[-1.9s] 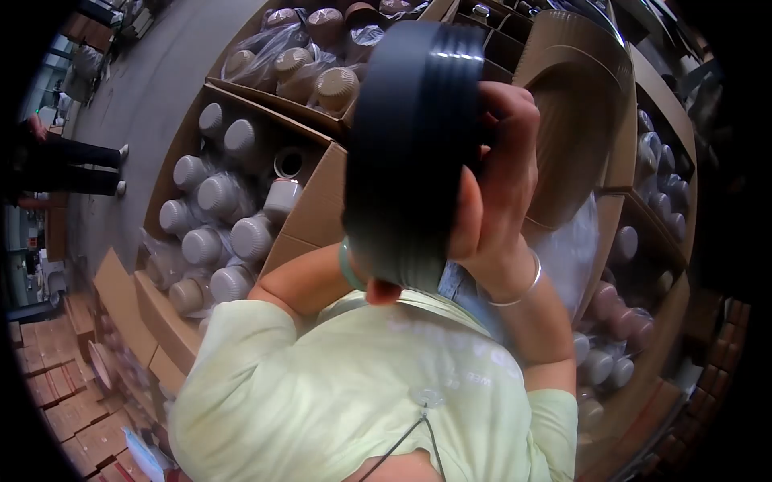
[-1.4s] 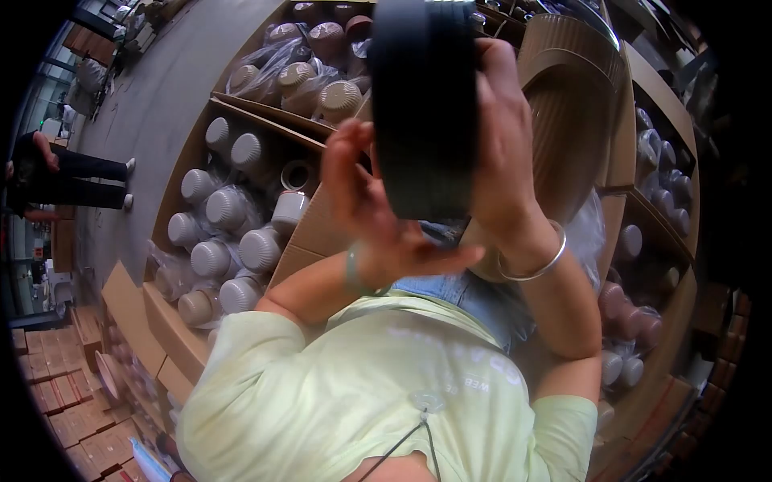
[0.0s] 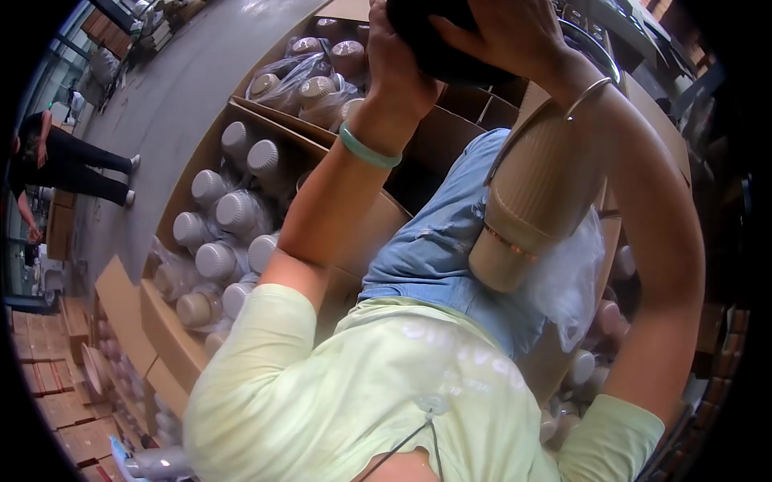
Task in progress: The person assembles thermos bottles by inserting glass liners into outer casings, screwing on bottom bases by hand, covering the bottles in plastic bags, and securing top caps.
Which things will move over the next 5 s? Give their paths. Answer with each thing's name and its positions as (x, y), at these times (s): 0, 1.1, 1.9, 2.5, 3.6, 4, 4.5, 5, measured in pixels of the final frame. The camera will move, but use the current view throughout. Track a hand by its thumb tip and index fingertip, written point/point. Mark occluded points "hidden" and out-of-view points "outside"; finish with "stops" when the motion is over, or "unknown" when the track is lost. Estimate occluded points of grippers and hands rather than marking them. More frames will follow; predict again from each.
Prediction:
black round thermos base: (446, 36) (416, 34) (449, 51) (429, 59) (440, 81) (443, 123) (466, 159) (466, 160)
small black threaded plug: hidden hidden hidden hidden hidden (478, 99) (484, 143) (480, 152)
left hand: outside (438, 44)/(402, 19) (418, 22)/(420, 9) (398, 1)/(434, 15) (419, 75)/(434, 35) (409, 80)/(432, 98) (440, 101)/(469, 132) (433, 104)/(457, 121)
right hand: (434, 17)/outside (433, 6)/(467, 9) (447, 33)/(474, 27) (420, 49)/(445, 19) (439, 90)/(440, 46) (506, 147)/(469, 71) (530, 175)/(475, 105) (533, 177)/(469, 121)

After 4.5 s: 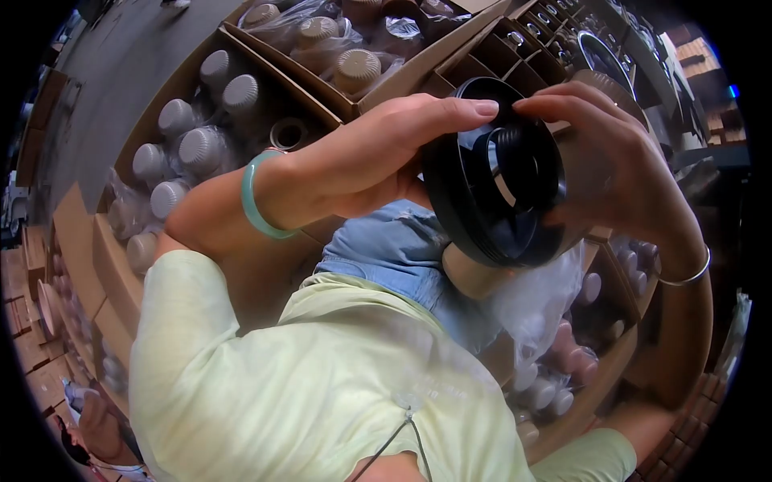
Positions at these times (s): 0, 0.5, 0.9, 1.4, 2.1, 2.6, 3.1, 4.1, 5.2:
black round thermos base: (492, 172) (495, 176) (498, 177) (502, 178) (503, 160) (501, 176) (492, 177) (495, 184) (486, 180)
small black threaded plug: (516, 159) (512, 170) (522, 175) (520, 171) (519, 157) (518, 178) (510, 178) (523, 191) (514, 190)
left hand: (494, 99)/(504, 140) (483, 99)/(496, 124) (486, 102)/(498, 125) (494, 111)/(504, 127) (490, 103)/(488, 110) (492, 115)/(484, 116) (494, 111)/(487, 120) (517, 99)/(513, 124) (508, 95)/(502, 121)
right hand: (551, 209)/(526, 115) (554, 214)/(517, 135) (561, 210)/(520, 143) (545, 215)/(528, 113) (520, 199)/(544, 124) (540, 218)/(525, 137) (530, 213)/(537, 153) (548, 211)/(535, 162) (535, 204)/(529, 165)

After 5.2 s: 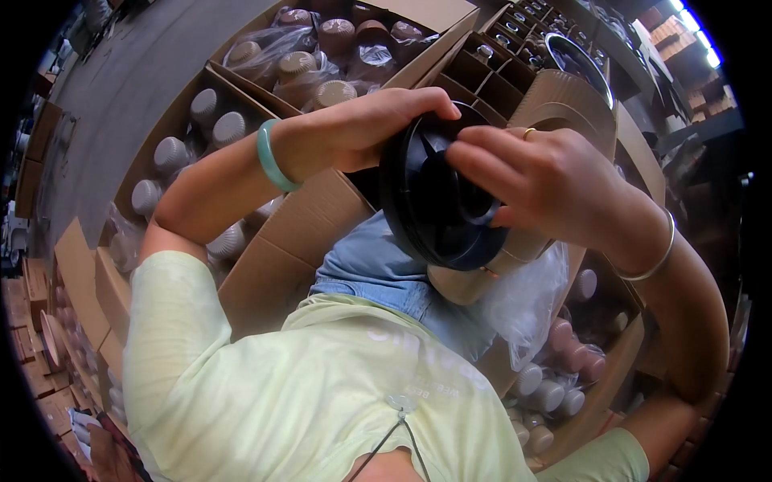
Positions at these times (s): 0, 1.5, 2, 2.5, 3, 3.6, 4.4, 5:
black round thermos base: (446, 187) (434, 189) (446, 162) (445, 174) (452, 156) (397, 144) (501, 135) (471, 132)
small black threaded plug: (468, 190) (454, 190) (471, 166) (468, 178) (465, 157) (383, 137) hidden hidden
left hand: (455, 106)/(457, 131) (467, 114)/(464, 140) (462, 83)/(459, 106) (461, 96)/(461, 128) (445, 66)/(458, 91) (334, 66)/(397, 76) (461, 180)/(497, 126) unknown
right hand: (492, 202)/(476, 165) (481, 216)/(461, 216) (481, 205)/(478, 116) (494, 206)/(451, 163) (472, 186)/(480, 116) (571, 152)/(537, 112) (479, 217)/(533, 183) (480, 221)/(511, 218)

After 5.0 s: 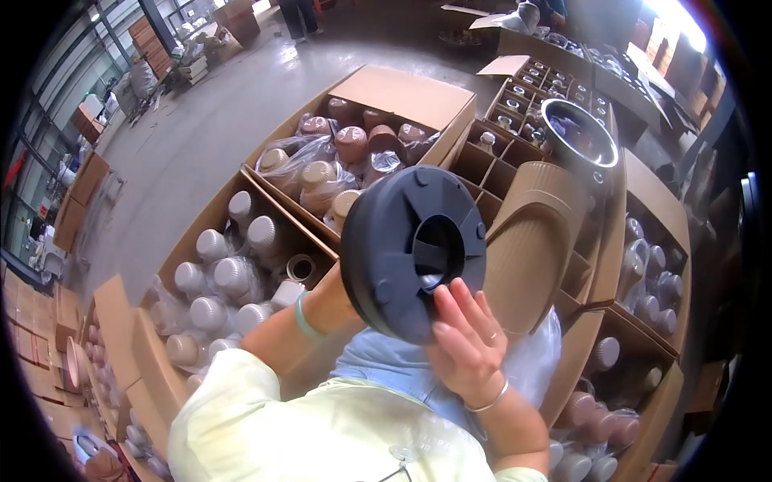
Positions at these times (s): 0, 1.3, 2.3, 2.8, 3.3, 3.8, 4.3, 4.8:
black round thermos base: (414, 253) (416, 235) (420, 245) (415, 236) (489, 187) (596, 120) (567, 168) (569, 168)
beige ribbed thermos casing: (528, 253) (528, 253) (528, 253) (528, 253) (528, 253) (528, 253) (539, 236) (538, 240)
right hand: (431, 324)/(445, 322) (400, 294)/(415, 255) (392, 311)/(382, 307) (394, 282)/(429, 199) (496, 236)/(502, 190) (635, 140)/(618, 127) (607, 175)/(581, 164) (613, 190)/(580, 168)

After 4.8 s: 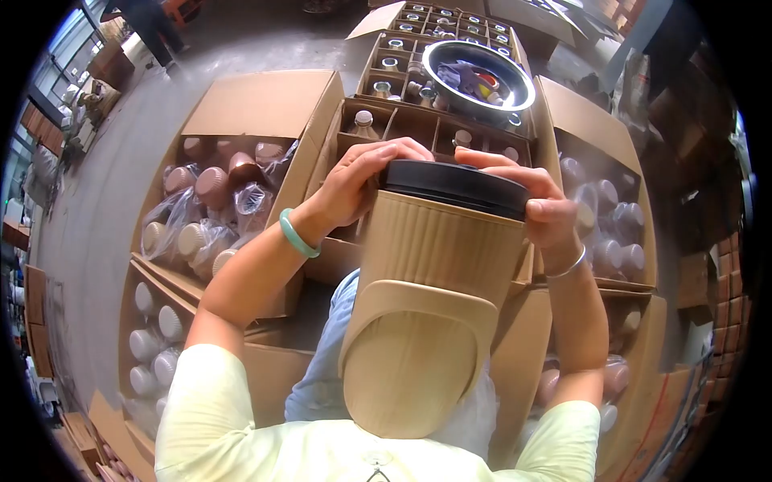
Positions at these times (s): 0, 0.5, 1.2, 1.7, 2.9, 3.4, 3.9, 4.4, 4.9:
black round thermos base: (454, 188) (484, 205) (452, 197) (462, 195) (458, 197) (454, 195) (454, 200) (449, 197) (462, 199)
left hand: (387, 147)/(430, 175) (481, 183)/(487, 183) (370, 134)/(427, 151) (386, 142)/(438, 159) (393, 134)/(443, 161) (376, 155)/(430, 160) (373, 132)/(436, 146) (392, 141)/(439, 168) (385, 117)/(450, 158)
right hand: (541, 208)/(476, 176) (517, 168)/(457, 171) (545, 215)/(508, 174) (545, 242)/(509, 181) (547, 198)/(514, 182) (561, 211)/(516, 176) (575, 192)/(509, 170) (535, 216)/(511, 190) (539, 205)/(483, 159)

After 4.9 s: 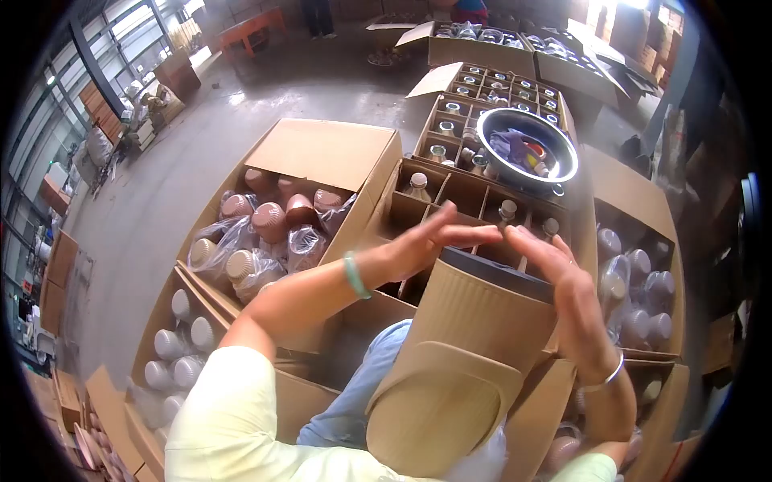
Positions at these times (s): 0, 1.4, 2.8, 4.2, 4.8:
black round thermos base: (497, 272) (507, 299) (503, 295) (502, 296) (503, 284)
beige ribbed thermos casing: (456, 364) (459, 380) (453, 379) (452, 388) (461, 376)
clear plastic bag: (485, 458) (485, 458) (485, 458) (576, 198) (466, 163)
left hand: (441, 194)/(492, 233) (477, 287)/(497, 284) (420, 267)/(487, 269) (455, 282)/(479, 295) (436, 130)/(438, 142)
right hand: (556, 283)/(518, 240) (525, 316)/(491, 290) (565, 348)/(530, 311) (625, 191)/(619, 176) (586, 171)/(571, 179)

